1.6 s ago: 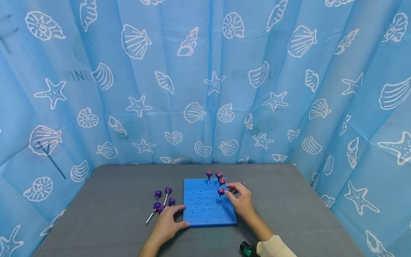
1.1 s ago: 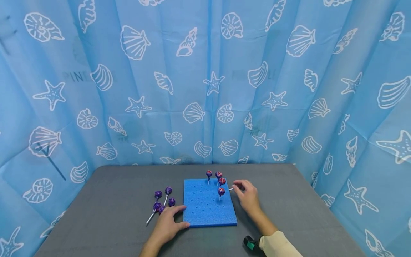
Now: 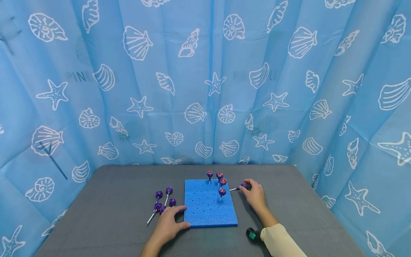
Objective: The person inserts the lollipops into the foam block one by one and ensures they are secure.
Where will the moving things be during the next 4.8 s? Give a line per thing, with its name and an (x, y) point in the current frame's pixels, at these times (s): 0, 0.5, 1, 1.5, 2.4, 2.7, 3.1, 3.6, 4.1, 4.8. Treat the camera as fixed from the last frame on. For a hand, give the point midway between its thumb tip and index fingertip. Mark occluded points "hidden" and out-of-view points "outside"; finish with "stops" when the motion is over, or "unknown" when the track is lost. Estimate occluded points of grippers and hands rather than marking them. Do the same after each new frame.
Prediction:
purple lollipop: (243, 186) (243, 186) (243, 187) (242, 185) (237, 182) (238, 182) (237, 178) (235, 176) (229, 179) (224, 188)
right hand: (246, 184) (246, 184) (247, 185) (246, 184) (242, 181) (243, 180) (242, 178) (239, 175) (233, 178) (227, 187)

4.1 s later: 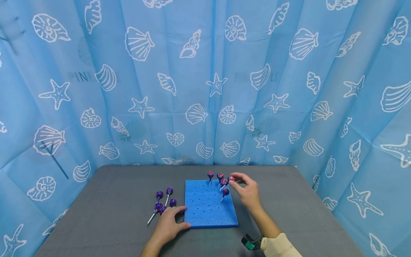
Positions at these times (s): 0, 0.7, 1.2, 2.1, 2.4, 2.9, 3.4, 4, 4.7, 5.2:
purple lollipop: (230, 179) (225, 189) (223, 194) (223, 195) stops
right hand: (234, 179) (228, 188) (226, 193) (225, 195) (224, 197) (224, 196) (230, 194) (237, 196) (235, 204) (235, 204)

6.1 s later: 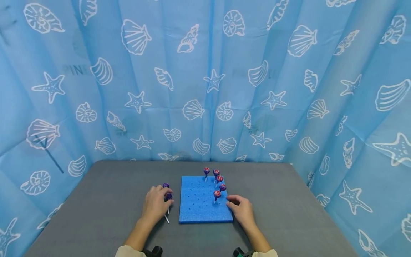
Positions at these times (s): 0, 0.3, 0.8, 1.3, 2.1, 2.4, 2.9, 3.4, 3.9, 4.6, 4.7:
purple lollipop: (168, 196) (169, 196) (170, 197) (171, 196) (180, 186) (186, 187) (192, 189) (196, 191) (199, 191) (204, 192) (204, 193)
left hand: (177, 197) (177, 196) (177, 198) (178, 197) (187, 186) (192, 187) (198, 189) (202, 192) (205, 191) (210, 193) (211, 193)

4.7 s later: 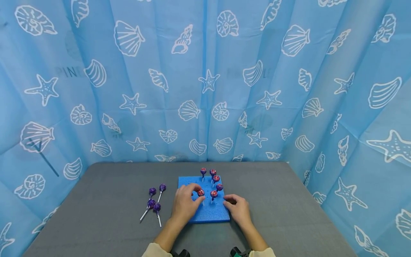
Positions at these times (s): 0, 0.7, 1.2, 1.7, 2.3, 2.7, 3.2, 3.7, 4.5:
purple lollipop: (162, 187) (162, 187) (162, 187) (162, 187) (162, 187) (162, 187) (162, 187) (163, 186) (168, 181)
left hand: (207, 193) (208, 196) (208, 195) (202, 193) (191, 186) (182, 183) (174, 184) (171, 186) (175, 180)

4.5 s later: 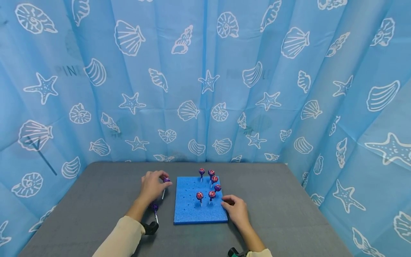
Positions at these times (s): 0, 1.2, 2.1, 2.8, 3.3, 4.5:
purple lollipop: (166, 181) (185, 187) (188, 195) stops
left hand: (173, 180) (191, 186) (194, 196) (194, 195) (191, 194) (164, 203)

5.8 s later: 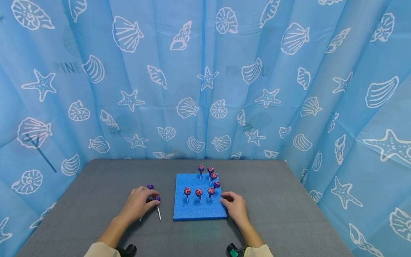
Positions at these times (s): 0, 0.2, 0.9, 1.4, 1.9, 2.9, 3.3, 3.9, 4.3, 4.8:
purple lollipop: (157, 199) (159, 195) (169, 182) (175, 180) (179, 180) (183, 185) stops
left hand: (163, 199) (165, 194) (174, 181) (180, 180) (184, 180) (189, 186) (188, 187) (180, 188) (171, 191) (163, 192)

